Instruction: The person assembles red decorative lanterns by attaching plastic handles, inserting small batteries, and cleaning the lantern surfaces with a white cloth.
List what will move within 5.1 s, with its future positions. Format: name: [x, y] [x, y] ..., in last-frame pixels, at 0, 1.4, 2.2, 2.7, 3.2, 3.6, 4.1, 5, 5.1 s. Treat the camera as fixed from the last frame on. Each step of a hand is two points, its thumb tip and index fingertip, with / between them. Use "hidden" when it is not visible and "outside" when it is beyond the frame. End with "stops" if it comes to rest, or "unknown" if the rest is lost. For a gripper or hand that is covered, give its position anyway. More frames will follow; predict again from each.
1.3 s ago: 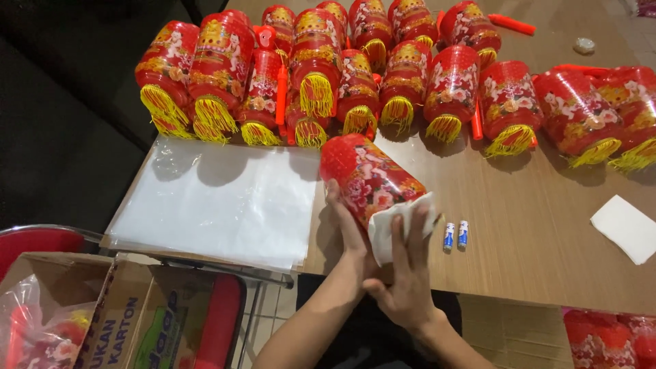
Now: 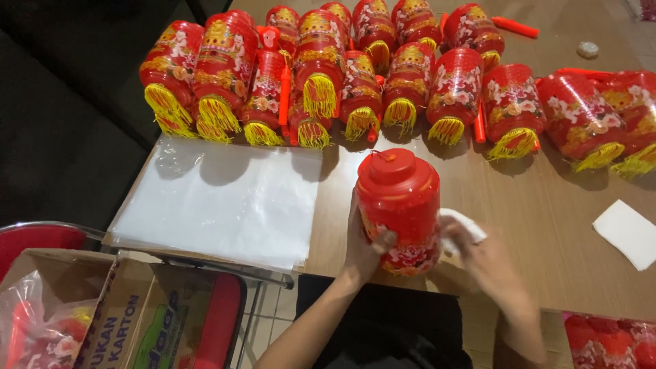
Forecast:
red lantern with yellow tassel: [399, 210] [389, 200] [387, 194] [393, 218] [353, 217] [358, 241] [359, 235] [354, 233] [351, 230]
white cleaning cloth: [460, 225] [409, 214] [436, 218] [427, 187] [470, 193] [412, 186] [424, 179] [414, 182] [421, 180]
left hand: [396, 228]/[385, 180] [359, 201]/[369, 179] [345, 195]/[378, 192] [372, 203]/[393, 190] [339, 196]/[356, 187] [337, 196]/[353, 188] [314, 215]/[328, 204] [350, 211]/[361, 192] [348, 212]/[360, 192]
right hand: [443, 222]/[434, 237] [395, 286]/[398, 205] [406, 249]/[415, 217] [422, 234]/[424, 171] [489, 188]/[470, 198] [405, 191]/[384, 179] [403, 188]/[407, 168] [401, 197]/[398, 162] [399, 209]/[379, 179]

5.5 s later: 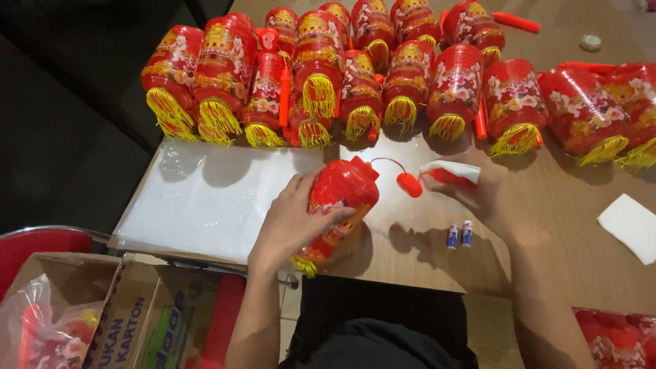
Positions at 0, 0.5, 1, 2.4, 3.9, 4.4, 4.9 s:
red lantern with yellow tassel: [336, 207] [315, 197] stops
white cleaning cloth: [453, 171] [440, 194] [423, 215] [445, 212] [459, 187] [465, 193] [430, 212]
orange-red handle tube: [457, 180] [423, 193] hidden [431, 209] [436, 200] [427, 207] [415, 210]
orange-red wired handle tip: [432, 174] [397, 190] hidden [403, 208] [398, 212] [395, 210] [381, 210]
left hand: [356, 211]/[323, 169] [413, 207]/[408, 186] [396, 197]/[393, 200] [395, 212]/[390, 202] [394, 217]/[395, 211] [388, 213]/[395, 206] [368, 204]/[379, 207]
right hand: [433, 189]/[435, 168] [427, 202]/[432, 187] [439, 214]/[418, 216] [436, 225]/[433, 199] [463, 198]/[471, 189] [462, 199]/[467, 194] [436, 214]/[432, 201]

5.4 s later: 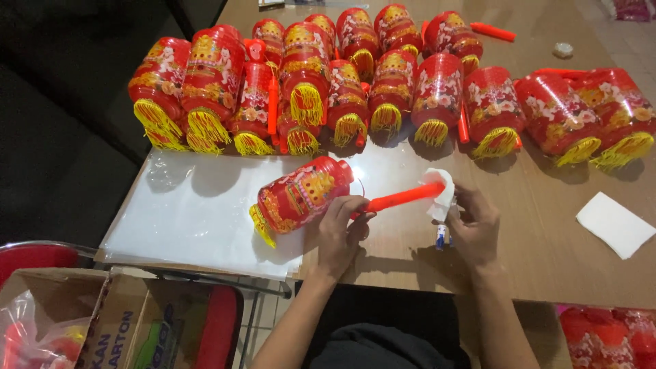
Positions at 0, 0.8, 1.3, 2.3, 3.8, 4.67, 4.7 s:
white cleaning cloth: [441, 193] [456, 190] [430, 181] stops
orange-red handle tube: [415, 194] [414, 197] [410, 193] [422, 214] [428, 209] stops
orange-red wired handle tip: [373, 206] [369, 205] [372, 202] [385, 216] stops
left hand: [373, 212]/[369, 203] [370, 213]/[364, 202] [370, 209]/[367, 201] [392, 227]/[381, 220] [385, 219]/[381, 210] [390, 225]/[379, 216] [389, 224]/[380, 215]
right hand: [441, 204]/[449, 182] [464, 197]/[467, 189] [442, 199]/[443, 170] [423, 217]/[420, 204] [429, 227]/[430, 192] [429, 224]/[439, 191] [434, 223]/[436, 192]

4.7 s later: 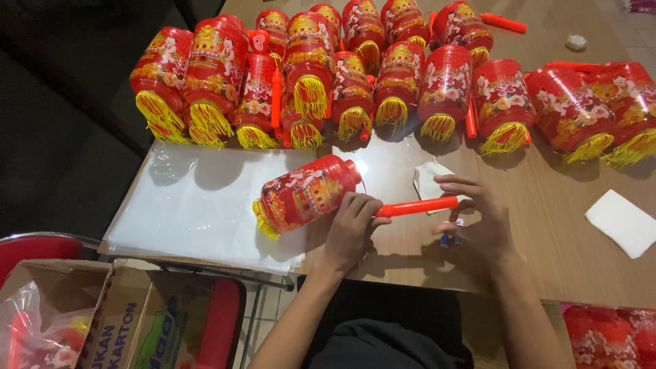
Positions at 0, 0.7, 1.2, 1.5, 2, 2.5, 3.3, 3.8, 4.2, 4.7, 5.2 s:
orange-red handle tube: [430, 205] [417, 203] [379, 214] [377, 213] [393, 223] [398, 224] [393, 221] [395, 222] [399, 218] [441, 195] [424, 202]
orange-red wired handle tip: [384, 211] [376, 236] [369, 256] [370, 258] [371, 261] [372, 260] [368, 264] [366, 265] [368, 261] [385, 255] [385, 213]
blue and white battery: [445, 238] [445, 238] [445, 238] [442, 237] [433, 197] hidden hidden hidden hidden hidden hidden
blue and white battery: [458, 232] [458, 232] [458, 232] [458, 232] [458, 232] [458, 232] [434, 189] [425, 201] [412, 206] [459, 174] [421, 193]
left hand: [392, 222]/[382, 212] [407, 234]/[397, 205] [376, 211]/[382, 207] [378, 217]/[381, 210] [397, 228]/[397, 215] [401, 232]/[401, 214] [396, 230]/[396, 212] [399, 231]/[398, 212] [398, 234]/[396, 210] [376, 249]/[394, 247] [389, 223]/[386, 207]
right hand: [437, 222]/[440, 190] [423, 218]/[432, 216] [442, 220]/[446, 206] [437, 257]/[434, 231] [434, 202]/[447, 187] [425, 218]/[428, 191] [436, 194]/[447, 176] [424, 203]/[436, 187] [401, 224]/[403, 191] [453, 192]/[464, 165] [422, 210]/[427, 193]

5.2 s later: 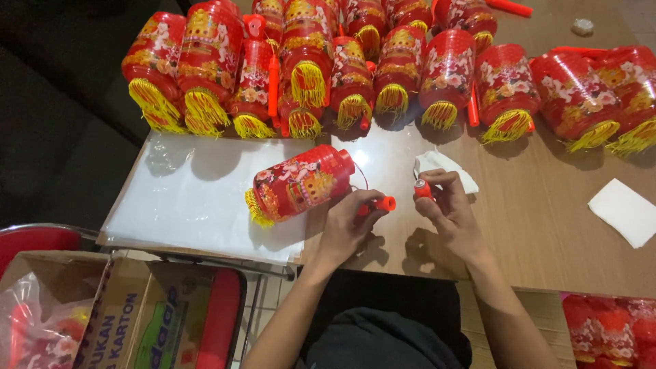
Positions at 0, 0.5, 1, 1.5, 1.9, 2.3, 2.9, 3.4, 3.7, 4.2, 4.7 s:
orange-red handle tube: [423, 193] [415, 206] [423, 205] [419, 203] [416, 204] [417, 203] [421, 201] [421, 200] [418, 201] stops
blue and white battery: [420, 183] [392, 198] hidden hidden hidden hidden hidden hidden hidden hidden hidden
left hand: [388, 214]/[385, 197] [376, 206]/[378, 189] [372, 204]/[381, 187] [375, 205]/[384, 192] [371, 205]/[383, 192] [372, 206]/[383, 192] [371, 202]/[378, 189] [370, 202]/[376, 188] [371, 203]/[378, 189] stops
right hand: [421, 201]/[427, 183] [402, 217]/[401, 193] [405, 211]/[403, 198] [409, 205]/[408, 192] [404, 209]/[404, 192] [406, 205]/[409, 197] [405, 210]/[411, 191] [408, 208]/[416, 189] [412, 201]/[413, 200] [412, 203]/[415, 199] [411, 203]/[412, 207]

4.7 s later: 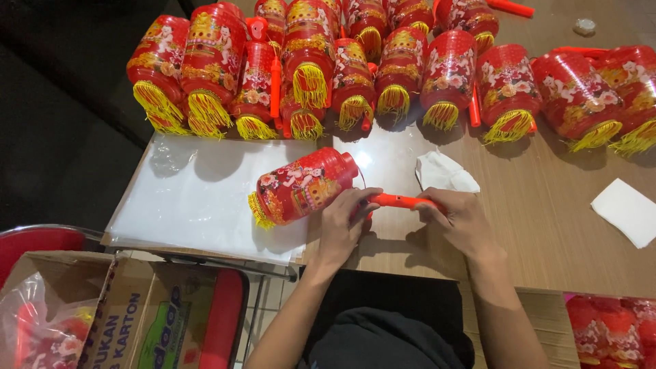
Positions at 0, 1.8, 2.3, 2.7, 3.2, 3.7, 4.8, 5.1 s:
red lantern with yellow tassel: [304, 186] [304, 186] [304, 186] [304, 186] [304, 186] [304, 186] [316, 177] [347, 175]
orange-red handle tube: [419, 204] [416, 202] [415, 202] [416, 201] [419, 196] [415, 207] [427, 185] [462, 188]
orange-red wired handle tip: [382, 199] [384, 194] [382, 194] [383, 193] [386, 193] [387, 204] [412, 172] [466, 159]
right hand: [413, 202]/[414, 207] [414, 206]/[415, 206] [414, 206]/[411, 207] [414, 205]/[412, 206] [412, 203]/[412, 188] [410, 212]/[406, 209] [430, 187]/[419, 189] [469, 182]/[444, 178]

